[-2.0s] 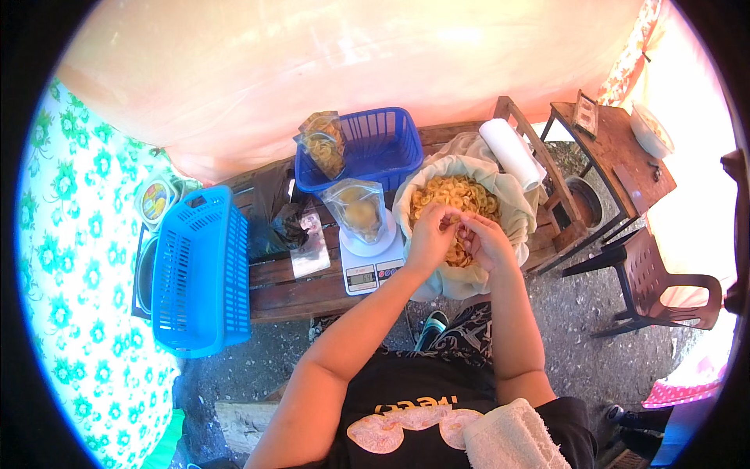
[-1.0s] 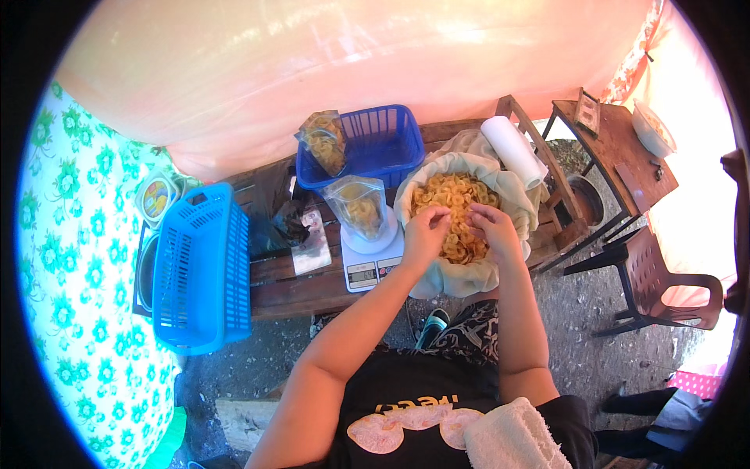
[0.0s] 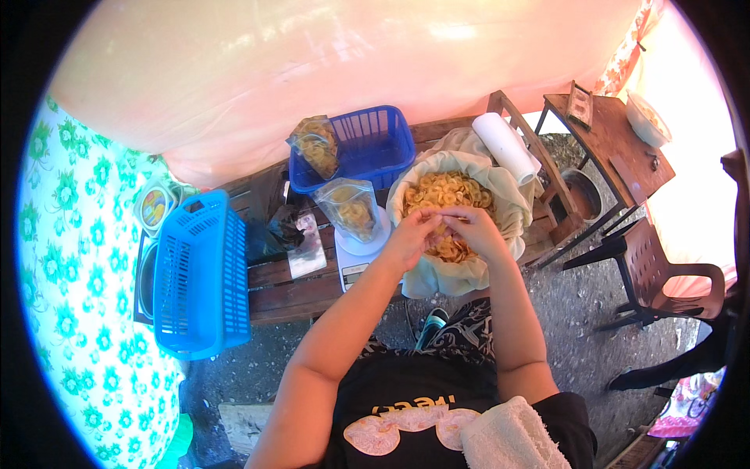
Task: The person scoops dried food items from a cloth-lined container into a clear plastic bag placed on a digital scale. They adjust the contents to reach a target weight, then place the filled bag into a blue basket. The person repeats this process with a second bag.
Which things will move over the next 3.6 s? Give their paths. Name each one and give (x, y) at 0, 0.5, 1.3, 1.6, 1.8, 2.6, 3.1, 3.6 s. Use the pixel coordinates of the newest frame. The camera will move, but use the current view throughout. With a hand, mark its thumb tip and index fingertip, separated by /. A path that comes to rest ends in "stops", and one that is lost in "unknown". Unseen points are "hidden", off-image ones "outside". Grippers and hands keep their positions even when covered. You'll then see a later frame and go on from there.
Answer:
small handful of banana chips: (436, 223) (420, 208) (315, 162) (307, 177) (321, 181) hidden hidden hidden
yellow banana chips: hidden (439, 211) (344, 172) (339, 183) (352, 183) (340, 170) hidden hidden
left hand: (436, 216)/(437, 212) (425, 214)/(422, 200) (328, 163)/(331, 156) (304, 156)/(313, 152) (317, 158)/(327, 156) (289, 149)/(292, 146) (315, 223)/(317, 216) (307, 218)/(306, 217)
right hand: (444, 219)/(438, 217) (441, 219)/(447, 212) (356, 176)/(359, 172) (353, 184)/(356, 181) (355, 186)/(355, 181) (348, 178)/(350, 167) (449, 168)/(446, 165) (471, 227)/(463, 217)

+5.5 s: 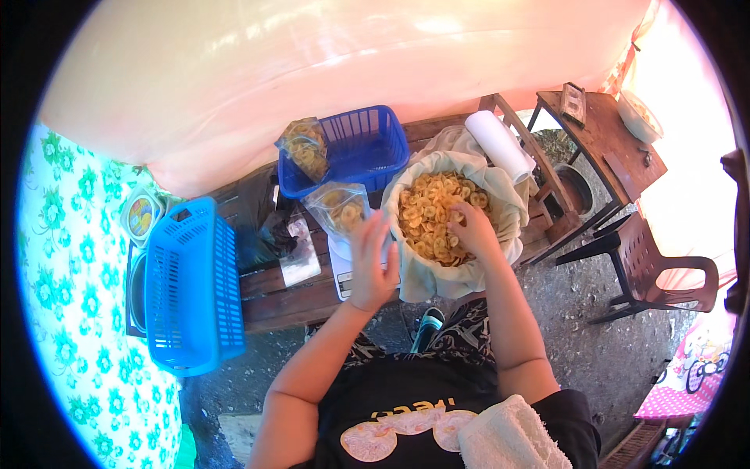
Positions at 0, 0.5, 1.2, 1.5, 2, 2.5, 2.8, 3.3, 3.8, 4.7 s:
yellow banana chip: hidden hidden hidden hidden hidden hidden (443, 221) (387, 171) hidden hidden
left hand: (380, 244)/(373, 219) (378, 245)/(379, 226) (304, 231)/(290, 215) (326, 237)/(314, 217) (359, 249)/(361, 232) (383, 252)/(388, 237) (371, 251)/(377, 235) (308, 228)/(296, 211) (314, 226)/(299, 208) (424, 250)/(425, 238)
right hand: (446, 225)/(459, 208) (460, 182)/(466, 182) (418, 181)/(421, 171) (444, 228)/(454, 206) (470, 212)/(462, 205) (442, 222)/(446, 214) (443, 226)/(447, 219) (394, 178)/(401, 173) (410, 164)/(413, 156) (436, 192)/(428, 184)

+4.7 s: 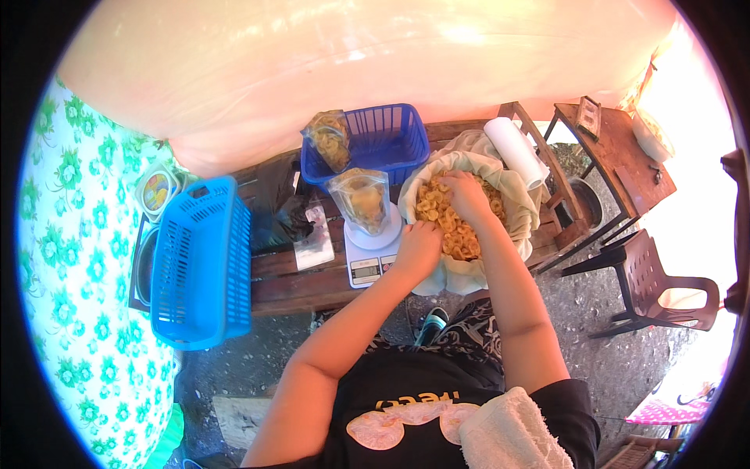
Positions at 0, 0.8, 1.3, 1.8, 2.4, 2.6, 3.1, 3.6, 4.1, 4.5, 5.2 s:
yellow banana chip: hidden (459, 237) (467, 220) (473, 216) (408, 175) (365, 164) hidden hidden hidden hidden hidden
left hand: (437, 245)/(439, 233) (435, 216)/(431, 210) (445, 221)/(444, 217) (438, 211)/(435, 205) (358, 176)/(359, 165) (333, 174)/(330, 161) (332, 192)/(330, 178) (311, 202)/(303, 186) (441, 220)/(437, 204) (426, 207)/(425, 197) (352, 178)/(354, 169)
right hand: (452, 191)/(445, 183) (463, 241)/(466, 236) (468, 223)/(468, 221) (473, 217)/(474, 212) (415, 179)/(411, 166) (374, 166)/(368, 154) (485, 184)/(485, 178) (476, 212)/(476, 206) (463, 199)/(458, 192) (444, 185)/(440, 179) (426, 172)/(427, 162)

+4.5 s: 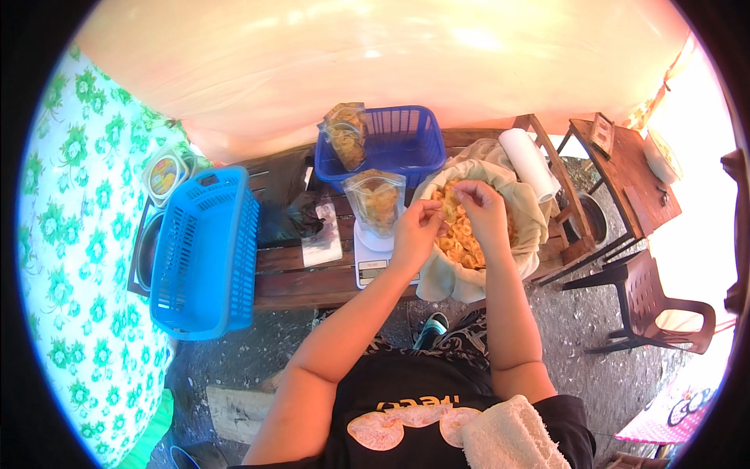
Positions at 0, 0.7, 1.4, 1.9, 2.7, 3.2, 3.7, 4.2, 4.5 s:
yellow banana chip: hidden hidden hidden hidden (455, 207) (378, 160) hidden hidden hidden
yellow banana chip: hidden hidden hidden (485, 208) (474, 203) (395, 168) (387, 169) hidden hidden
left hand: (440, 213)/(440, 202) (369, 177)/(372, 168) (420, 234)/(427, 225) (425, 235)/(431, 225) (453, 207)/(453, 203) (376, 161)/(377, 158) (369, 177)/(370, 171) (357, 168)/(360, 159) (346, 178)/(352, 169)
right hand: (459, 192)/(456, 185) (443, 177)/(444, 168) (486, 220)/(489, 205) (487, 218)/(482, 204) (476, 204)/(472, 199) (405, 169)/(402, 164) (394, 167)/(393, 162) (484, 209)/(485, 202) (491, 202)/(488, 199)

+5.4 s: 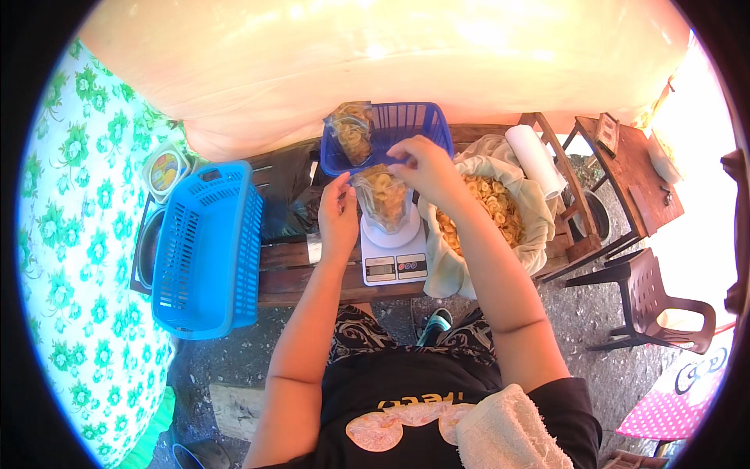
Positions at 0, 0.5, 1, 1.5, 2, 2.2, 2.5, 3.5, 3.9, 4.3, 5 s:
yellow banana chip: hidden hidden hidden (467, 211) (454, 211) (455, 209) (387, 160) hidden hidden hidden hidden
left hand: (351, 190)/(347, 176) (342, 194)/(339, 182) (457, 214)/(456, 196) (459, 217)/(462, 203) (456, 215)/(456, 204) (453, 214)/(453, 207) (384, 167)/(384, 161) (404, 218)/(411, 206) (473, 212)/(474, 199) (469, 214)/(467, 210) (464, 211)/(464, 208)
right hand: (398, 163)/(401, 154) (498, 188)/(498, 180) (480, 201)/(479, 199) (469, 209)/(465, 210) (476, 217)/(473, 212) (483, 213)/(483, 209) (439, 173)/(437, 164) (487, 211)/(489, 205) (486, 202)/(482, 199) (473, 209)/(474, 197) (469, 218)/(472, 199)

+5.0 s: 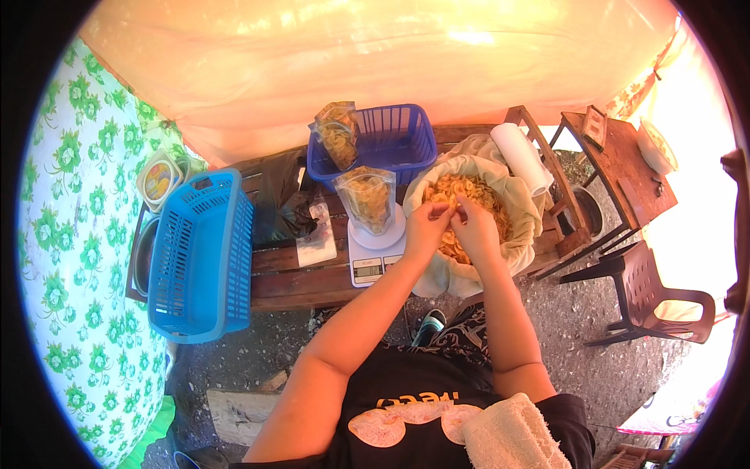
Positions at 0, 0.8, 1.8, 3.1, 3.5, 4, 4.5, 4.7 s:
yellow banana chip: hidden (477, 191) (442, 161) (356, 169) (377, 170) (419, 175) hidden hidden
left hand: (450, 209)/(450, 207) (436, 207)/(440, 204) (342, 190)/(343, 179) (354, 174)/(358, 168) (373, 186)/(375, 174) (409, 182)/(413, 173) (440, 218)/(445, 207) (444, 213)/(448, 201)
right hand: (455, 216)/(457, 198) (473, 193)/(477, 189) (446, 174)/(449, 170) (362, 175)/(364, 163) (380, 178)/(374, 170) (431, 184)/(422, 173) (457, 216)/(458, 213) (474, 208)/(476, 205)

